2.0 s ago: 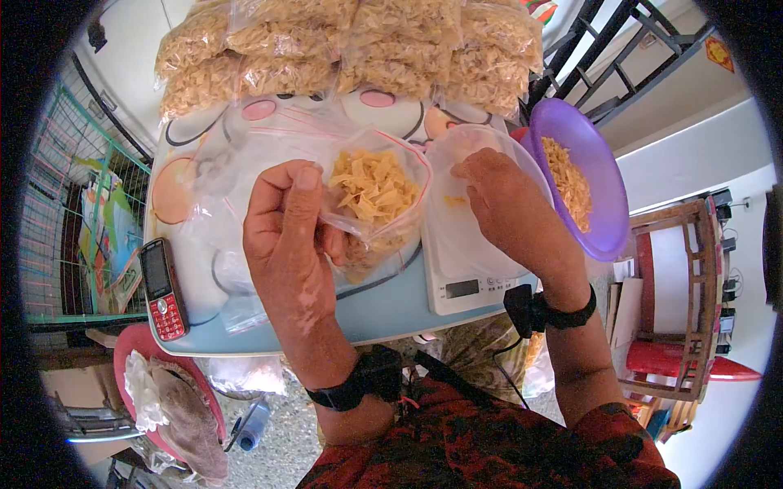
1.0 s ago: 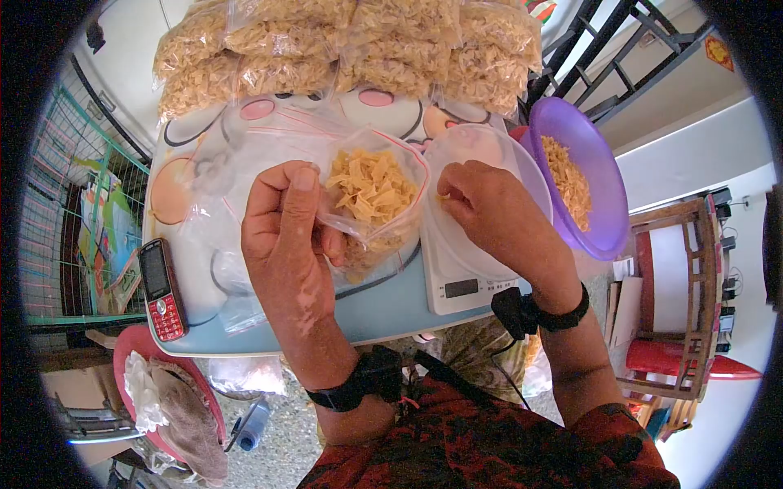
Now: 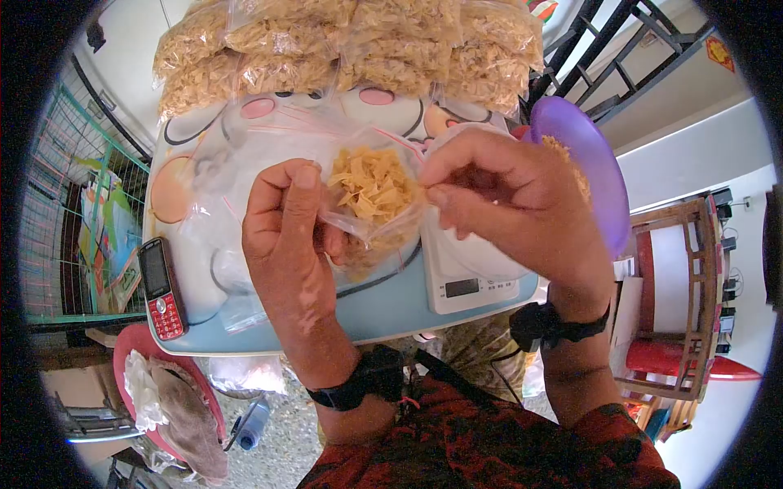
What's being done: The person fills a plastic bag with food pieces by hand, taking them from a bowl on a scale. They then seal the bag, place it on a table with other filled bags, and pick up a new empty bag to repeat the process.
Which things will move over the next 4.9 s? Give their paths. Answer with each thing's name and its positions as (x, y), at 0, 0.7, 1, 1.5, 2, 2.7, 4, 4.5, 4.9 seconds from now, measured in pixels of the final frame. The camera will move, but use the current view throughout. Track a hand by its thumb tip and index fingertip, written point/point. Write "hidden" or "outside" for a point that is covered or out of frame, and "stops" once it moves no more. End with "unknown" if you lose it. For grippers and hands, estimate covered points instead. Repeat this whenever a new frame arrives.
clear zip bag of yellow food strips: (371, 203) (368, 204) (374, 200) (366, 203) (370, 202) (370, 204) (481, 354) (510, 474) (483, 425)
left hand: (302, 168)/(311, 171) (298, 169)/(307, 173) (307, 167)/(312, 170) (299, 172)/(304, 170) (298, 171)/(310, 171) (301, 169)/(313, 175) (411, 357)/(405, 330) outside/(523, 485) outside
right hand: (443, 194)/(437, 187) (481, 213)/(493, 204) (460, 202)/(470, 199) (451, 201)/(468, 200) (480, 185)/(491, 182) (487, 290)/(465, 277) (525, 376)/(558, 319) (462, 459)/(508, 401) (464, 464)/(498, 401)

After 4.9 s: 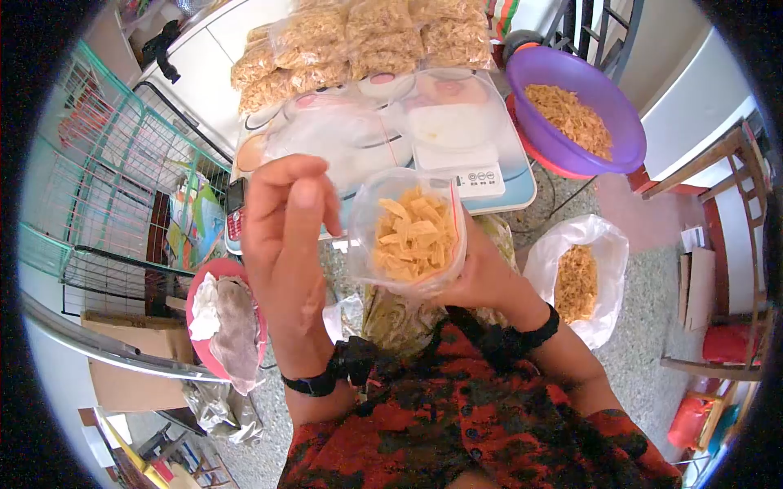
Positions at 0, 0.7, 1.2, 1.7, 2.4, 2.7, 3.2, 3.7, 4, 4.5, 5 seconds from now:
clear zip bag of yellow food strips: (410, 235) (406, 201) (325, 153) (295, 137) (331, 107) (338, 111) (344, 110) (327, 112) (325, 114) (329, 127) (340, 133)
left hand: (310, 184)/(318, 168) (322, 238)/(298, 166) (256, 139)/(251, 131) (249, 114)/(249, 110) (301, 90)/(301, 83) (330, 108)/(311, 84) (323, 103)/(317, 95) (319, 106)/(307, 110) (313, 107)/(304, 107) (321, 117)/(313, 106) (325, 129)/(322, 119)
right hand: (408, 299)/(415, 206) (401, 265)/(417, 163) (338, 218)/(358, 138) (331, 148)/(330, 90) (355, 86)/(368, 85) (358, 82)/(369, 82) (360, 86)/(375, 85) (353, 92)/(359, 81) (342, 104)/(342, 82) (337, 100)/(348, 96) (342, 103)/(355, 98)

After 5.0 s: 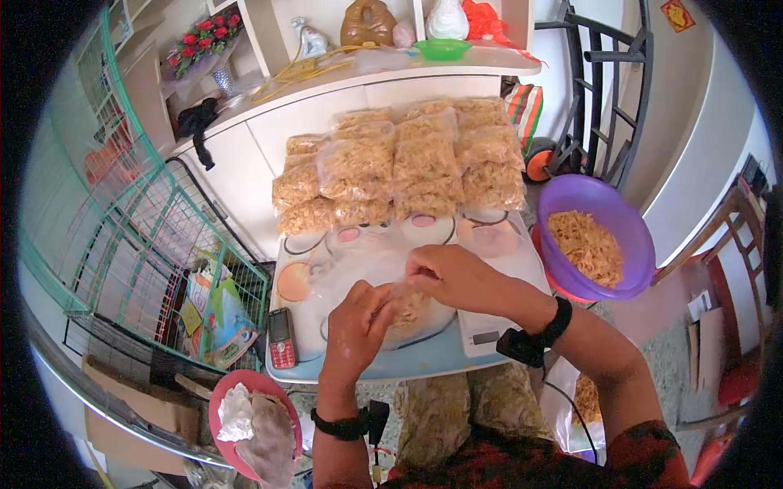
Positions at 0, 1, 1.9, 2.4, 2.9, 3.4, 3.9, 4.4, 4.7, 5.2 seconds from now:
clear zip bag of yellow food strips: (409, 312) (385, 319) (364, 313) (402, 341) (381, 360) (330, 369) (318, 377) (330, 381) (339, 368) (332, 267)
left hand: (395, 306)/(391, 295) (366, 297)/(363, 298) (305, 314)/(321, 310) (435, 400)/(373, 324) (405, 375)/(365, 340) (344, 387)/(328, 337) (337, 388)/(329, 340) (341, 390)/(335, 350) (342, 371)/(337, 334) (333, 334)/(332, 321)
right hand: (412, 284)/(420, 275) (390, 300)/(389, 282) (370, 361)/(380, 276) (403, 394)/(418, 302) (420, 401)/(437, 305) (342, 360)/(327, 307) (314, 374)/(289, 329) (328, 366)/(342, 348) (351, 335)/(360, 325) (347, 231)/(367, 224)

